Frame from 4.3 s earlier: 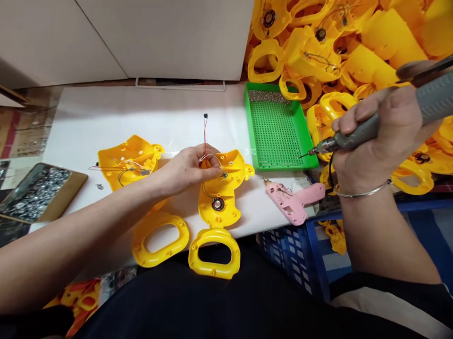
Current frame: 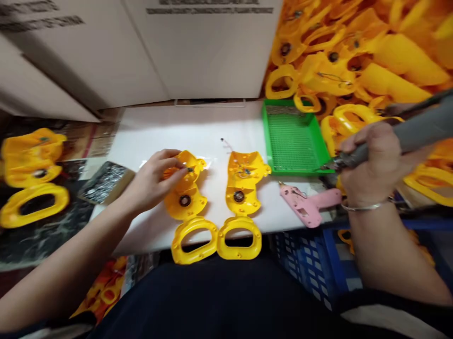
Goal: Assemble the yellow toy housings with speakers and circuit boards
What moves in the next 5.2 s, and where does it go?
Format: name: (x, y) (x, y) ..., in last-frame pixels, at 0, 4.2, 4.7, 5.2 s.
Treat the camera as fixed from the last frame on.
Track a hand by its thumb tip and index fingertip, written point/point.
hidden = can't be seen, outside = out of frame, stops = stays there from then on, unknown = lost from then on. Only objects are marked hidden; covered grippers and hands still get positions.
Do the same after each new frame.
gray electric screwdriver: hidden (266, 50) (334, 116) (371, 153)
yellow toy housing with speaker: (187, 202) (200, 203) (202, 199) (202, 199)
left hand: (185, 169)/(184, 172) (207, 167)/(200, 169) (144, 157)/(145, 161) (139, 176)/(141, 181)

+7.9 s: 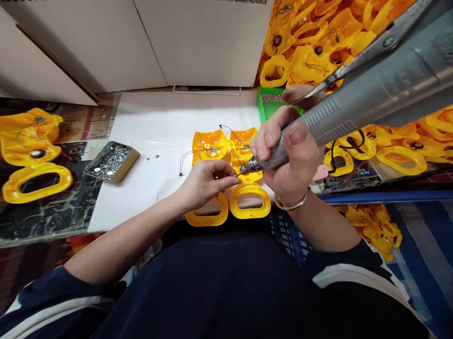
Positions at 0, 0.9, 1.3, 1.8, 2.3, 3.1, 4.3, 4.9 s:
gray electric screwdriver: (365, 96) (368, 100) (366, 97) (346, 96) (337, 101) (406, 92) (327, 91) (313, 102)
left hand: (243, 180)/(234, 179) (240, 180)/(240, 180) (242, 182)/(244, 186) (237, 179)/(242, 176) (240, 176)/(247, 177) (246, 167)/(242, 163) (244, 219)/(257, 189) (243, 217)/(257, 189)
right hand: (281, 130)/(288, 100) (289, 126)/(293, 106) (281, 133)/(288, 107) (281, 123)/(284, 107) (275, 130)/(282, 114) (341, 91)/(313, 120) (261, 127)/(265, 116) (246, 140)/(251, 125)

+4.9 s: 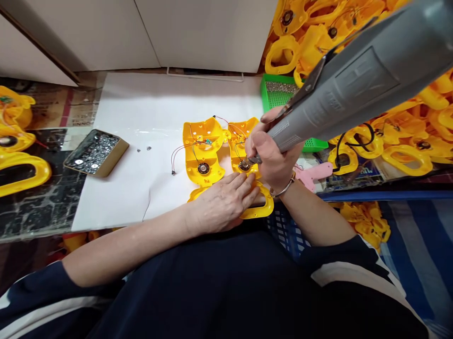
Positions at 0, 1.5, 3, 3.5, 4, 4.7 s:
gray electric screwdriver: (340, 89) hidden hidden (269, 63) (261, 69) (262, 79)
small metal clip: (149, 148) (126, 138) (188, 177) (188, 169) (193, 170) (195, 169)
left hand: (242, 215)/(259, 187) (139, 141)/(137, 134) (198, 177)/(183, 134) (193, 173)/(193, 155) (196, 172)/(201, 160) (198, 173)/(201, 162)
right hand: (252, 134)/(258, 117) (244, 79)/(261, 36) unknown

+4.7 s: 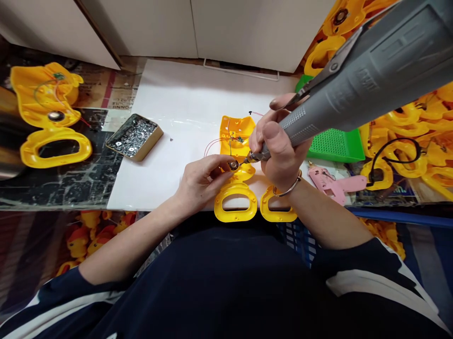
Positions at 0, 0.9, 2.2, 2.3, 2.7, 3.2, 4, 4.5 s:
gray electric screwdriver: (347, 89) hidden hidden hidden hidden hidden (363, 89) hidden
small metal clip: (233, 169) (245, 169) (246, 172) (246, 172) (237, 166) stops
left hand: (231, 172)/(236, 162) (248, 170)/(247, 163) (254, 180)/(245, 175) (252, 177)/(246, 175) (234, 173)/(237, 167) (232, 176)/(238, 169) (235, 177)/(238, 173) (241, 168)/(238, 160)

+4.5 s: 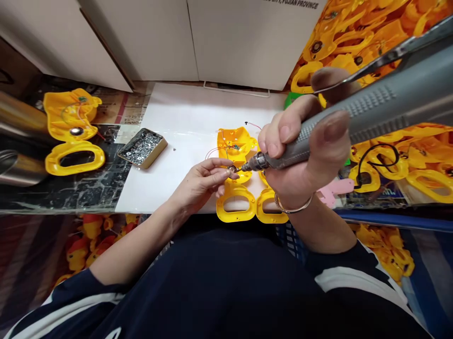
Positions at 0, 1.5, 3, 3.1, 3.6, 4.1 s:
gray electric screwdriver: hidden (274, 102) outside stops
left hand: (234, 171)/(232, 165) (243, 219)/(245, 189) (231, 168)/(222, 146) (236, 171)/(228, 144) (234, 177)/(233, 147) (229, 175)/(241, 157)
right hand: (327, 104)/(312, 100) (232, 129)/(240, 107) (305, 184)/(301, 170) (266, 181)/(259, 180) (234, 169)/(238, 173) (234, 171)/(239, 176)

